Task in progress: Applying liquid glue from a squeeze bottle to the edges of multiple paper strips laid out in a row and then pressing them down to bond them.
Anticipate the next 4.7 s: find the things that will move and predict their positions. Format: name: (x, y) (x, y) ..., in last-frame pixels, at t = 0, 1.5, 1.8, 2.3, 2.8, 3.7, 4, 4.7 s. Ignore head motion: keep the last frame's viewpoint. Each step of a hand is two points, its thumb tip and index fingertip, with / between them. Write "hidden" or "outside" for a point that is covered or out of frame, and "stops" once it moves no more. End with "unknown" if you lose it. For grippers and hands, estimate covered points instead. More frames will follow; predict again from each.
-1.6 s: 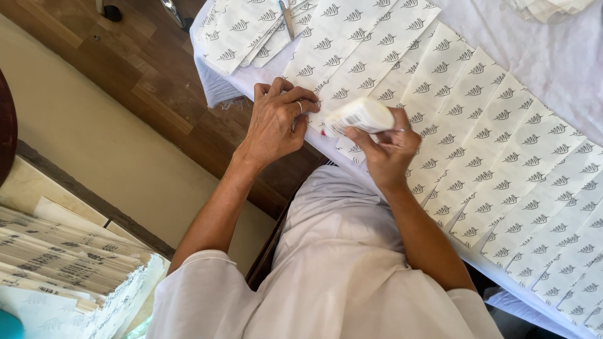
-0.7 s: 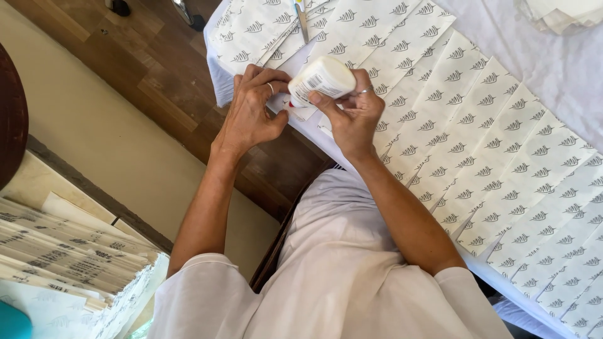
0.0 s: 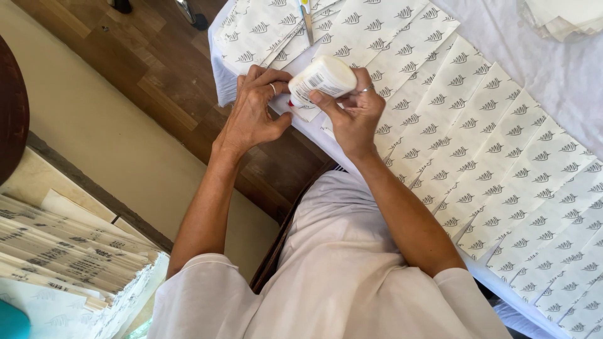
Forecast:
white glue bottle with red tip: (320, 82) (431, 110) outside outside (591, 87) stops
left hand: (284, 116)/(292, 98) (294, 97)/(310, 96) (318, 90)/(333, 83) (525, 166)/(513, 163) outside/(560, 247) outside outside/(581, 338) (580, 336)/(579, 332)
right hand: (312, 92)/(331, 77) (429, 116)/(449, 105) outside outside outside outside outside outside

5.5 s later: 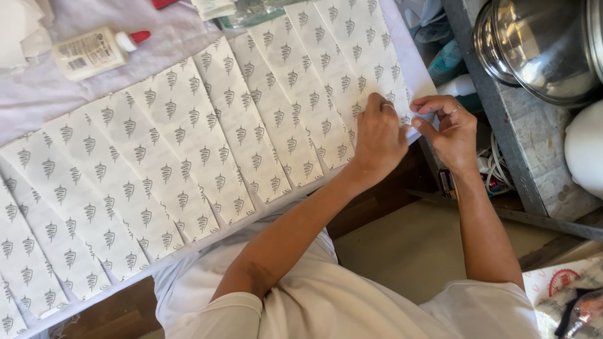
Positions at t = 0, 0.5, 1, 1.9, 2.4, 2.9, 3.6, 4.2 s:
left hand: (399, 128)/(393, 116) (388, 134)/(393, 116) (360, 154)/(362, 145) (366, 152)/(360, 149) (361, 147)/(360, 145) (367, 137)/(362, 140) (353, 155)/(361, 150) (255, 230)/(256, 217)
right hand: (407, 120)/(418, 115) (402, 122)/(417, 114) (383, 145)/(382, 135) (381, 140)/(380, 138) (368, 139)/(380, 129) (377, 137)/(380, 138) (381, 135)/(377, 139) outside

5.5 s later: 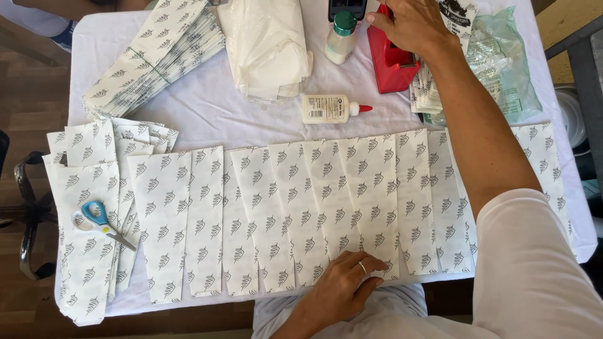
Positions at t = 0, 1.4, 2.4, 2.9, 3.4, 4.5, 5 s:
left hand: (380, 278)/(383, 269) (389, 281)/(396, 273) (422, 295)/(428, 288) (428, 257)/(435, 252) (461, 268)/(468, 263) (483, 266)/(489, 255) (485, 265)/(488, 255)
right hand: (372, 18)/(384, 2) (363, 16)/outside (477, 117)/(477, 82) (525, 228)/(525, 212) (502, 268)/(507, 260) (521, 267)/(530, 256) (564, 262)/(581, 250)

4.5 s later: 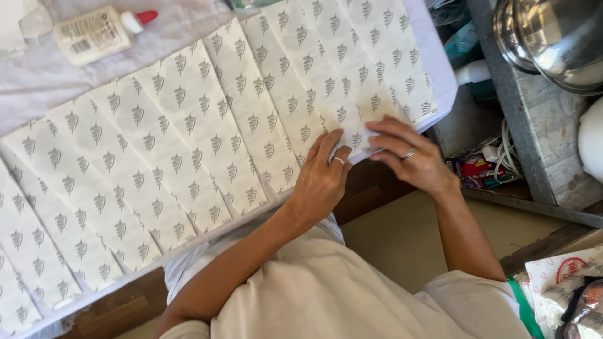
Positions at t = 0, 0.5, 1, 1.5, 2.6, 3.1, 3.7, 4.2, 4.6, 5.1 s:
left hand: (345, 161)/(346, 149) (347, 160)/(346, 149) (348, 160)/(346, 149) (348, 160)/(344, 159) (339, 153)/(341, 143) (329, 158)/(342, 144) (347, 151)/(341, 137) (319, 179)/(317, 167) (315, 179)/(312, 174) (312, 172)/(308, 176)
right hand: (369, 150)/(371, 135) (408, 129)/(417, 110) (366, 153)/(364, 145) (366, 151)/(365, 147) (357, 147)/(363, 139) (366, 143)/(362, 143) (359, 145)/(361, 140) (345, 158)/(341, 151) (332, 172)/(328, 167) (329, 166)/(332, 165)

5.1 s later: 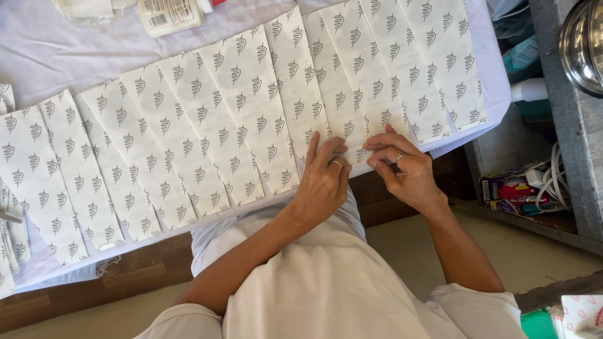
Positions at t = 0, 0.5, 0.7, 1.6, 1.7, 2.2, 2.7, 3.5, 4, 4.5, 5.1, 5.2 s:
left hand: (348, 163)/(343, 167) (346, 163)/(346, 156) (345, 158)/(346, 155) (337, 179)/(336, 166) (319, 184)/(317, 171) (313, 184)/(312, 183) (311, 176)/(308, 182) (308, 176)/(307, 170) (308, 175)/(308, 168) (294, 190)/(292, 182) (277, 196)/(275, 194) (278, 196)/(276, 195)
right hand: (367, 159)/(369, 159) (360, 157)/(366, 152) (364, 155)/(365, 153) (363, 157)/(354, 153) (346, 170)/(339, 161) (334, 178)/(330, 175) (329, 171)/(333, 172) (326, 167)/(328, 166) (318, 170)/(327, 166) (323, 170)/(313, 168) (294, 192)/(292, 188) (296, 191)/(293, 189)

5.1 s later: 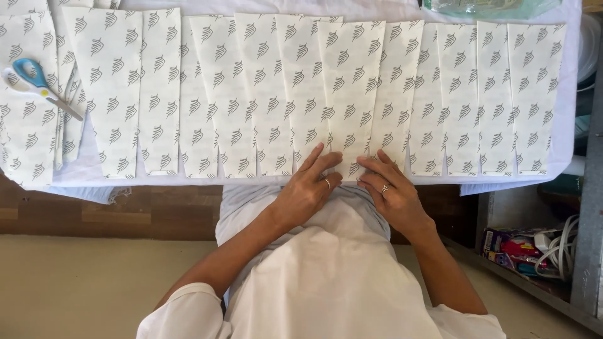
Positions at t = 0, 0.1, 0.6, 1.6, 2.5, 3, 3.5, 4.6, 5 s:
left hand: (340, 178)/(338, 176) (340, 179)/(338, 177) (339, 171)/(336, 172) (339, 170)/(336, 163) (297, 181)/(297, 168) (303, 178)/(301, 176) (304, 173)/(300, 177) (307, 169)/(301, 163) (302, 170)/(303, 163)
right hand: (359, 180)/(360, 176) (361, 179)/(360, 176) (357, 171)/(363, 174) (354, 170)/(361, 168) (316, 180)/(315, 168) (320, 182)/(322, 177) (322, 173)/(327, 176) stops

